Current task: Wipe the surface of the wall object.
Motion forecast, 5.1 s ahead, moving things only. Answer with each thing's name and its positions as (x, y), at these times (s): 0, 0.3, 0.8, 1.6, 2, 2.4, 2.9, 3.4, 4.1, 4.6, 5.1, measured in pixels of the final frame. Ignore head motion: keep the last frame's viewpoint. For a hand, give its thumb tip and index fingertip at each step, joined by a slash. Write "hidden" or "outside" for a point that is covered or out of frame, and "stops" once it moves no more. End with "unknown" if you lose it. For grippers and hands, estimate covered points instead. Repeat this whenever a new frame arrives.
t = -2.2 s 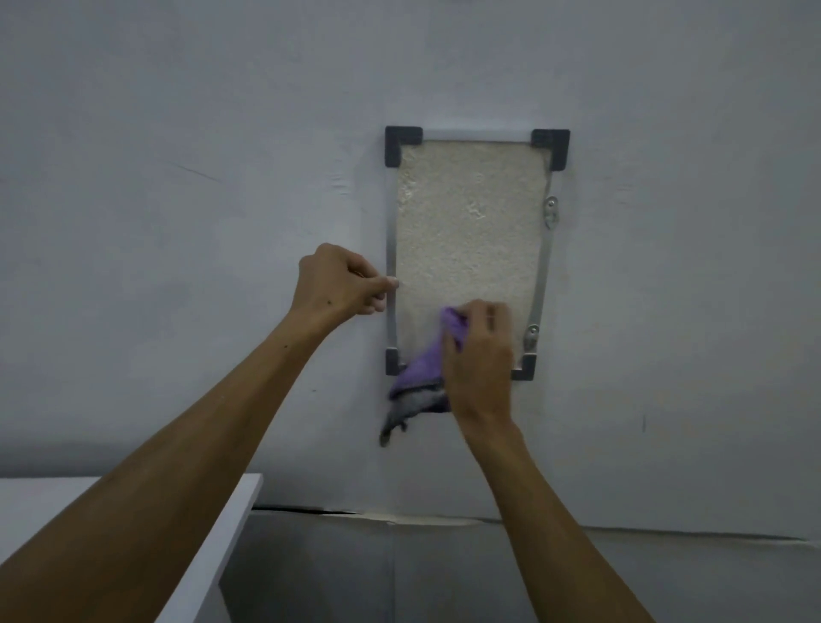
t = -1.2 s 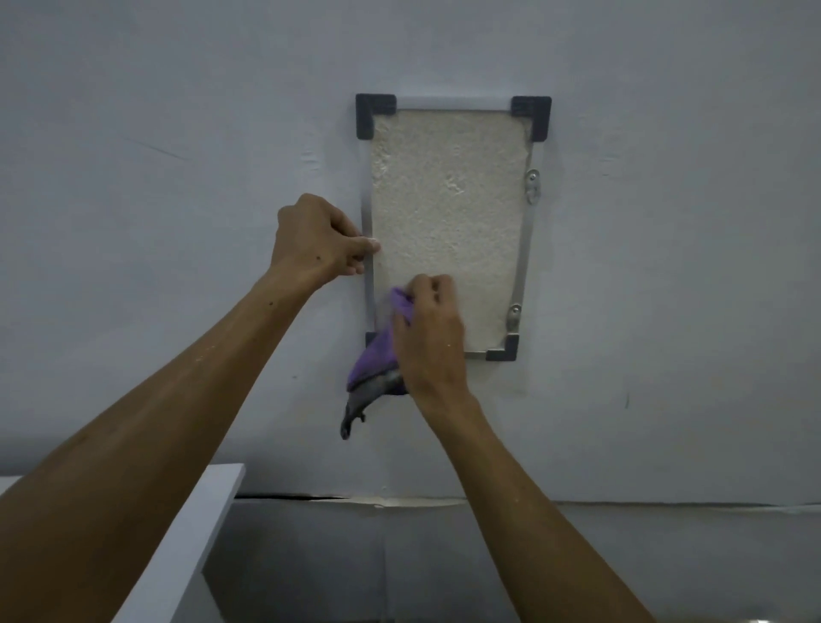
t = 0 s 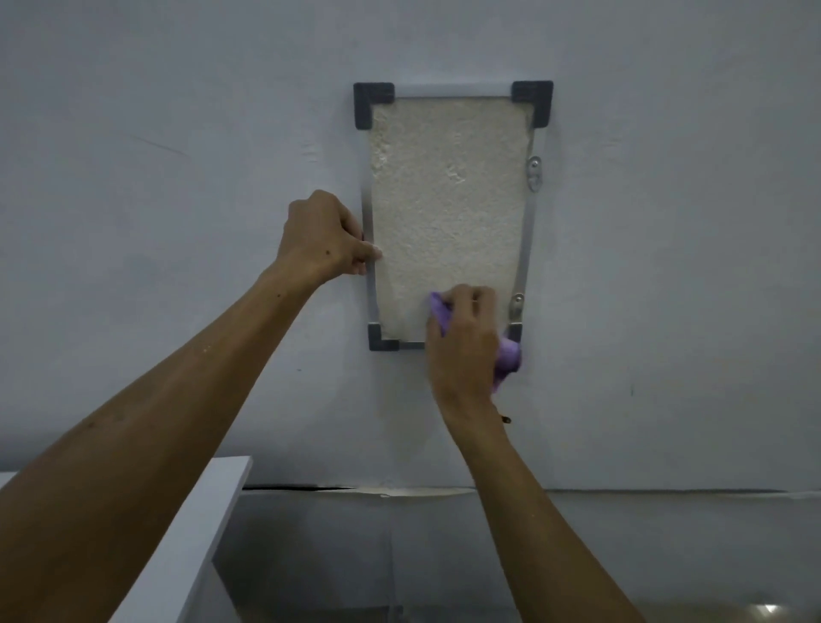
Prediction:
purple and gray towel: (503, 356) (451, 363) (509, 362) (471, 371) (482, 379) (450, 358) (413, 393) (420, 370) (417, 372) (442, 375) (455, 373)
left hand: (380, 248)/(363, 248) (382, 248)/(361, 251) (384, 248)/(361, 251) (380, 262)/(357, 264) (395, 280)/(374, 290) (450, 315)/(452, 322) (405, 322)/(402, 331) (411, 325)/(404, 323) (398, 322)/(392, 320) (429, 319)/(423, 325) (444, 317)/(436, 318)
right hand: (437, 312)/(447, 300) (477, 309)/(486, 304) (443, 323)/(446, 311) (495, 314)/(504, 314) (485, 332)/(513, 319) (433, 343)/(451, 316) (467, 343)/(476, 333) (523, 313)/(530, 318) (513, 307)/(523, 313) (507, 307)/(518, 312) (518, 306)/(529, 313)

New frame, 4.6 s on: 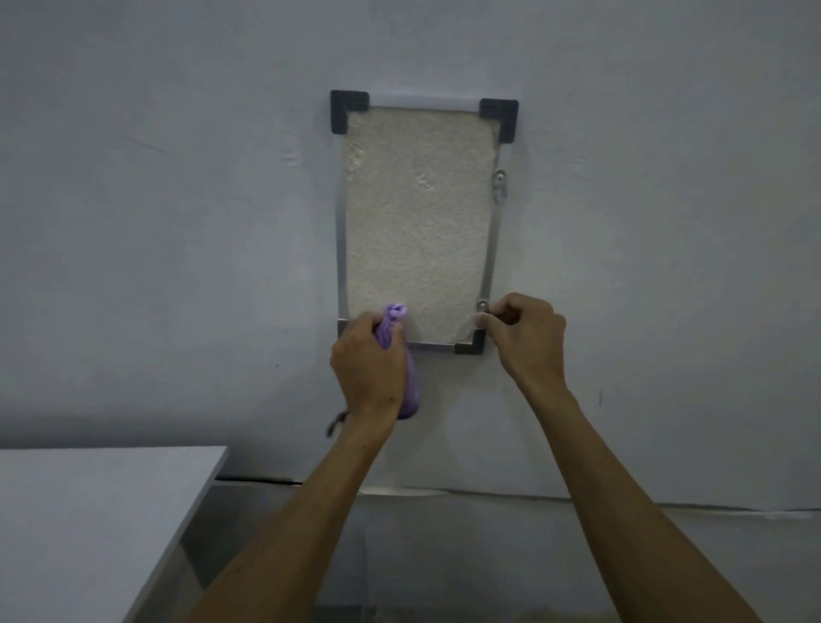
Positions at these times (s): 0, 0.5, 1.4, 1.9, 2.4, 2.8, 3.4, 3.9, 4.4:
purple and gray towel: (408, 375) (421, 375) (433, 355) (457, 344) (472, 340) (476, 354) (484, 326) (475, 327) (467, 334)
left hand: (398, 321)/(393, 326) (412, 320)/(406, 320) (413, 295)/(406, 303) (449, 286)/(441, 291) (466, 279)/(459, 292) (476, 294)/(465, 307) (475, 257)/(463, 271) (469, 267)/(459, 277) (462, 275)/(452, 284)
right hand: (476, 313)/(486, 318) (485, 312)/(495, 319) (488, 318)/(492, 320) stops

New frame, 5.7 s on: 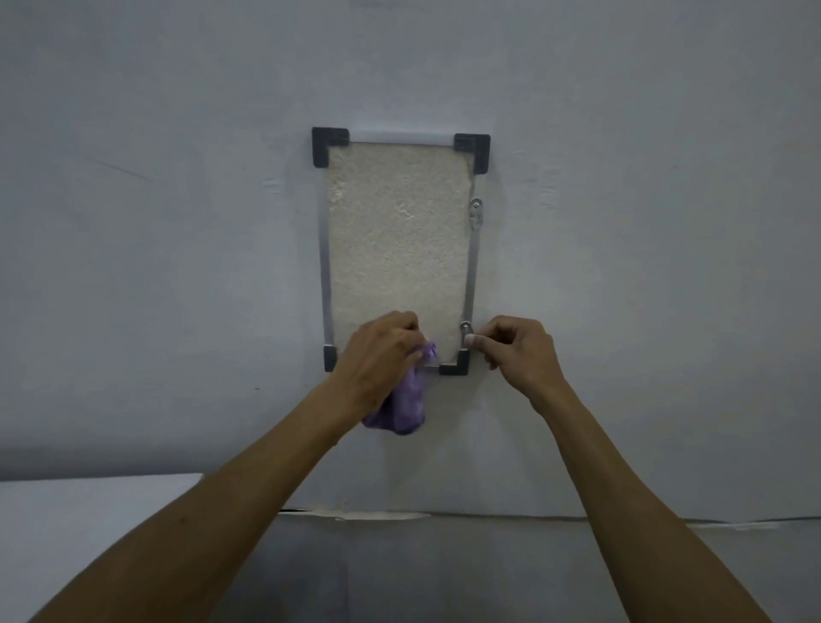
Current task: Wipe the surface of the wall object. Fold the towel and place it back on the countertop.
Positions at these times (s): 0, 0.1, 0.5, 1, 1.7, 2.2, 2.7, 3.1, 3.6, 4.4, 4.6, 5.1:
purple and gray towel: (403, 394) (403, 386) (404, 396) (411, 402) (390, 360) (383, 354) (380, 370) (360, 350) (341, 354) (318, 436) (344, 429) (376, 427)
left hand: (433, 344)/(422, 349) (431, 325)/(425, 332) (418, 345)/(413, 350) (417, 335)/(404, 351) (391, 295)/(380, 315) (384, 293)/(370, 310) (372, 309)/(359, 331) (356, 289)/(342, 310) (331, 294)/(318, 317) (335, 369)/(319, 388) (347, 365)/(334, 379) (388, 365)/(376, 374)
right hand: (468, 335)/(475, 346) (468, 336)/(475, 346) (466, 335)/(476, 346) (467, 337)/(476, 347) (467, 338)/(474, 346) (466, 337)/(472, 346) (456, 348)/(472, 353) (456, 348)/(472, 356) (455, 349)/(470, 357) (459, 349)/(474, 361) (459, 348)/(476, 363) (375, 376)/(388, 369)

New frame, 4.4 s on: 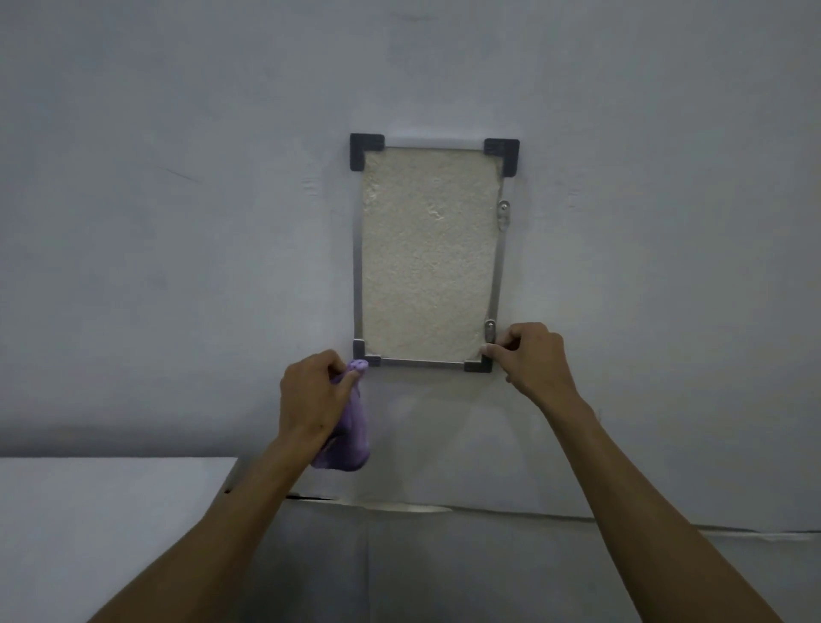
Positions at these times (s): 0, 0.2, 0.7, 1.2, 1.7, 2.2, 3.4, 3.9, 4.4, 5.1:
purple and gray towel: (348, 424) (373, 418) (404, 416) (423, 413) (391, 418) (378, 417) (392, 448) (408, 444) (410, 451) (397, 445)
left hand: (365, 361)/(349, 379) (377, 357)/(364, 370) (416, 358)/(404, 367) (414, 373)/(419, 363) (370, 365)/(380, 368) (333, 378)/(321, 389) (368, 387)/(384, 392) (376, 398)/(391, 385) (356, 398)/(355, 412) (362, 412)/(358, 403)
right hand: (483, 346)/(498, 358) (484, 344)/(500, 359) (405, 367)/(416, 362) (434, 375)/(427, 361) (447, 383)/(449, 388) (450, 351)/(447, 364) (366, 383)/(359, 390) (373, 399)/(378, 365) (381, 406)/(395, 402) (393, 376)/(397, 381)

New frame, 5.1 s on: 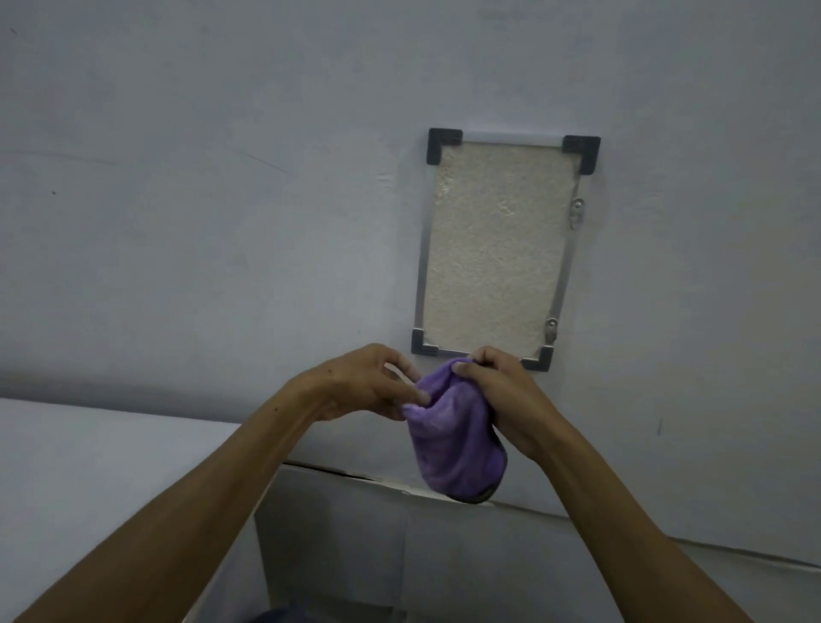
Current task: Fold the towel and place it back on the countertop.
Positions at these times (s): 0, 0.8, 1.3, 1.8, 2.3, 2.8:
purple and gray towel: (455, 432) (408, 423) (345, 401) (238, 443) (236, 468) (228, 471)
left hand: (424, 397)/(418, 389) (377, 371)/(370, 382) (322, 344)/(313, 339) (245, 387)/(223, 376) (239, 467)/(234, 439) (274, 427)/(268, 407)
right hand: (454, 366)/(458, 371) (412, 393)/(416, 372) (361, 354)/(373, 359) (276, 416)/(287, 399) (256, 452)/(259, 447) (308, 417)/(310, 400)

